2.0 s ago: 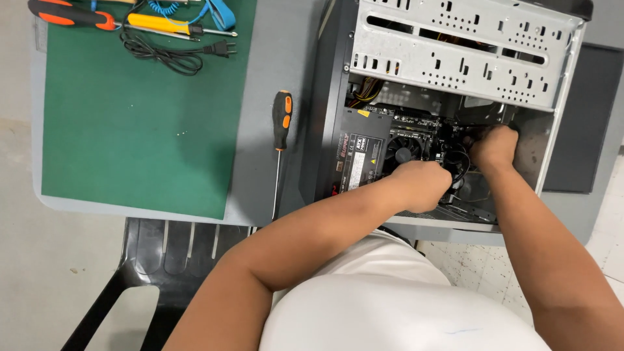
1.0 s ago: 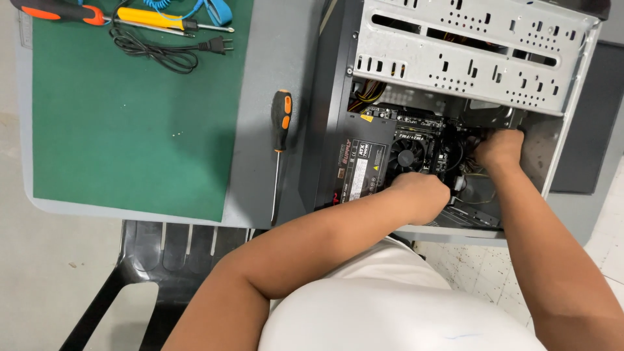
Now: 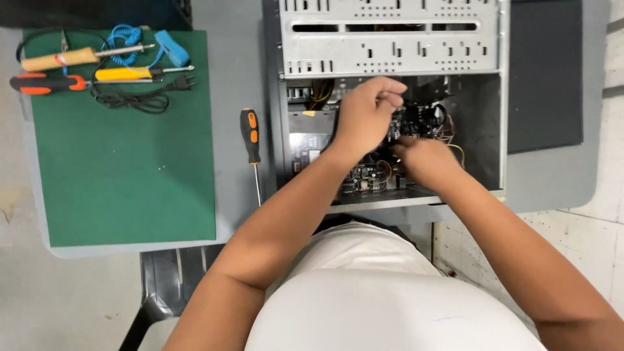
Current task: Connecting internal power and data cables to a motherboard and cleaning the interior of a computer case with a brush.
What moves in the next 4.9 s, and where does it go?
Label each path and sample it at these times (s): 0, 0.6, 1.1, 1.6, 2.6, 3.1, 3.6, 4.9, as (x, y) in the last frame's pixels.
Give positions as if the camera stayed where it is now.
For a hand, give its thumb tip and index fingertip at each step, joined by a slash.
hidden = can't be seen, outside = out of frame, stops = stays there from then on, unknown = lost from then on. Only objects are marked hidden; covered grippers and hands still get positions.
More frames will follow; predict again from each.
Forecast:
bundle of yellow, red and black power cables: (320, 94) (320, 94) (320, 94) (320, 94) (320, 100) (358, 89) (361, 114) (404, 130)
left hand: (386, 99)/(403, 89) (411, 101)/(418, 97) (459, 88)/(423, 93) (448, 103)/(431, 92) (415, 112)/(426, 85) (364, 101)/(366, 101) (359, 126)/(359, 130) (383, 137)/(385, 130)
right hand: (408, 156)/(401, 157) (416, 157)/(414, 160) (438, 119)/(443, 132) (440, 119)/(442, 133) (442, 110)/(442, 115) (452, 109)/(455, 111) (422, 116)/(421, 83) (480, 136)/(478, 140)

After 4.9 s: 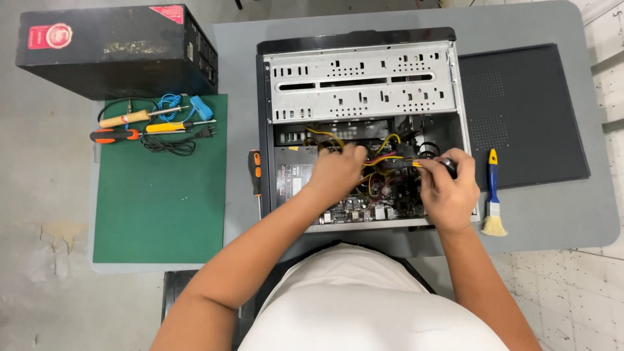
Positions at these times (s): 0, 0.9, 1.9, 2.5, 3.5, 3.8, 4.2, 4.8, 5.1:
bundle of yellow, red and black power cables: (382, 163) (365, 191) (359, 177) (263, 117) (261, 120) (258, 120) (262, 120) (286, 145) (323, 162)
left hand: (355, 167)/(355, 161) (334, 190)/(341, 191) (342, 183)/(340, 171) (281, 115)/(278, 133) (282, 119)/(278, 137) (278, 117)/(276, 137) (282, 120)/(285, 134) (304, 146)/(303, 113) (346, 158)/(352, 143)
right hand: (427, 160)/(424, 164) (418, 170)/(421, 159) (387, 190)/(381, 162) (375, 168)/(372, 155) (362, 142)/(353, 137) (365, 142)/(356, 136) (360, 145)/(356, 144) (355, 139)/(357, 139) (483, 143)/(476, 141)

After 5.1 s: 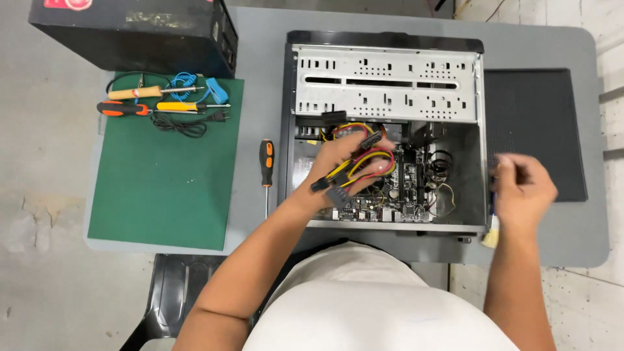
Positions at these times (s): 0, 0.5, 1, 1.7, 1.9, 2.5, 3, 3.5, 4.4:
blue and yellow paintbrush: (492, 214) (492, 214) (492, 214) (492, 214) (492, 214) (585, 214) (473, 204) (540, 182) (414, 149)
bundle of yellow, red and black power cables: (359, 164) (385, 175) (408, 211) (417, 221) (409, 215) (393, 189) (390, 195) (386, 189) (388, 167)
left hand: (387, 163)/(391, 149) (395, 198)/(392, 183) (415, 224)/(421, 222) (433, 217)/(447, 228) (447, 224)/(432, 216) (402, 188)/(401, 191) (402, 190)/(399, 190) (395, 185)/(398, 180) (372, 150)/(393, 122)
right hand: (506, 161)/(499, 159) (468, 215)/(472, 215) (453, 225)/(462, 180) (511, 195)/(514, 197) (503, 217)/(522, 215) (551, 194)/(560, 196) (452, 183)/(455, 183) (442, 192)/(442, 190) (395, 177)/(391, 160)

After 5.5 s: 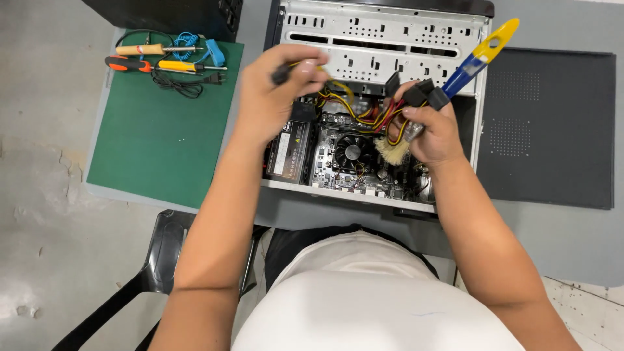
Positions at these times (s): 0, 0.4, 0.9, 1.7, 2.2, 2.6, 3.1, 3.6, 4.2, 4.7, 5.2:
blue and yellow paintbrush: (453, 86) (465, 81) (472, 78) (472, 80) (454, 82) (468, 83) (440, 94) (472, 88) (353, 136) (358, 125) (400, 128)
bundle of yellow, red and black power cables: (375, 109) (395, 106) (398, 99) (401, 99) (395, 99) (387, 110) (377, 124) (406, 90) (331, 101) (336, 89) (356, 133)
left hand: (312, 62)/(322, 57) (395, 83)/(392, 92) (366, 131)/(364, 122) (353, 131)/(346, 136) (354, 113)/(349, 120) (340, 135)/(325, 143) (368, 143)/(349, 148) (369, 149)/(354, 152) (335, 69)/(334, 90) (339, 89)/(339, 100) (358, 139)/(361, 123)
right hand: (404, 112)/(398, 100) (426, 101)/(410, 89) (429, 91)/(418, 76) (425, 88)/(439, 71) (422, 82)/(420, 75) (437, 89)/(440, 84) (391, 108)/(410, 98) (452, 71)/(455, 78) (345, 165)/(344, 151) (344, 134)/(351, 145) (366, 134)/(363, 127)

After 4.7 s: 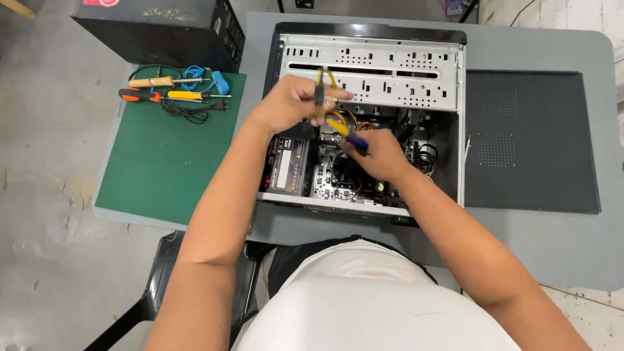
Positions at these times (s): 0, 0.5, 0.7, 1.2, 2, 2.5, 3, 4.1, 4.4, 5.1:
blue and yellow paintbrush: (353, 138) (391, 137) (372, 157) (379, 141) (376, 132) (362, 138) (371, 129) (390, 117) stops
bundle of yellow, red and black power cables: (331, 105) (351, 143) (318, 104) (356, 116) (362, 124) (363, 124) (353, 122) (363, 114) (363, 115) (371, 114)
left hand: (335, 104)/(335, 114) (353, 149)/(356, 135) (302, 61)/(282, 76) (354, 86)/(366, 72) (348, 135)/(355, 129) (327, 170)/(327, 167) (330, 172)/(330, 165) (324, 184)/(322, 182) (325, 180)/(323, 179) (326, 178)/(324, 178)
right hand: (341, 146)/(347, 157) (361, 142)/(357, 137) (349, 164)/(369, 167) (351, 153)/(353, 151) (347, 153)/(356, 143) (351, 158)/(354, 147) (357, 152)/(363, 135) (384, 114)/(381, 115) (384, 117)/(381, 114) (390, 119)/(386, 116)

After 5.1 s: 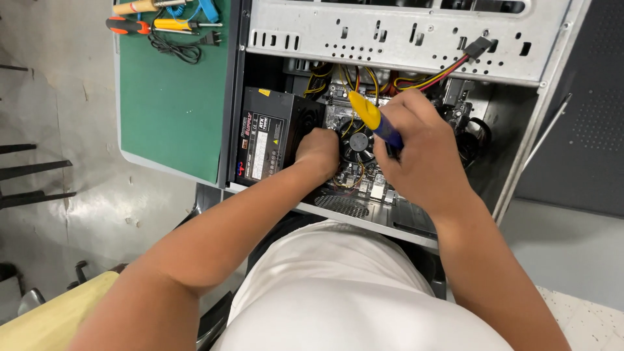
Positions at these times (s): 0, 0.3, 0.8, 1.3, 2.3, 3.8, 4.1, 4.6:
blue and yellow paintbrush: (382, 126) (387, 122) (460, 106) (366, 218) (423, 209) (476, 237) (428, 229) outside
bundle of yellow, red and black power cables: (380, 88) (379, 83) (388, 90) (389, 114) (314, 126) (403, 187) (327, 138) (321, 132)
left hand: (325, 158)/(324, 155) (328, 160)/(325, 155) (326, 160)/(324, 143) (396, 129)/(397, 75) (314, 143)/(311, 110) (395, 108)/(378, 93) (382, 220)/(408, 182) (375, 206)/(394, 198)
right hand: (384, 129)/(374, 127) (382, 127)/(373, 126) (409, 108)/(408, 97) (345, 200)/(335, 198) (352, 167)/(359, 163) (417, 202)/(435, 209) (372, 197)/(391, 197) outside/(365, 239)

